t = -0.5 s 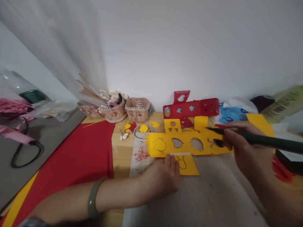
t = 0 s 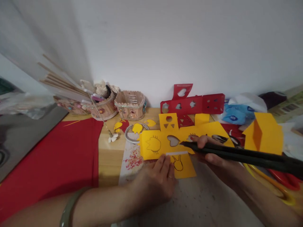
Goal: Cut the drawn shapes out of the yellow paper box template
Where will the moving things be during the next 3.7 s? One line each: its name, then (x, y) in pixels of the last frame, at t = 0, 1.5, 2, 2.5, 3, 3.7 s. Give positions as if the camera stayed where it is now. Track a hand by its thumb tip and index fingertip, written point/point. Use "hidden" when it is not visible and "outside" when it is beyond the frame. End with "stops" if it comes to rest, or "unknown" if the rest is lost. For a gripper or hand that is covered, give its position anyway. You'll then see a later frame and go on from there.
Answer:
black pen-style craft knife: (244, 156) (222, 154) (219, 151) (218, 154) (218, 159) (218, 163)
left hand: (176, 176)/(173, 165) (176, 173)/(174, 162) (174, 172)/(174, 162) (172, 171)/(173, 162) stops
right hand: (201, 153)/(200, 148) (182, 149)/(182, 145) (181, 152)/(179, 151) (181, 152)/(178, 152) (181, 154)/(179, 155) (183, 157)/(180, 159)

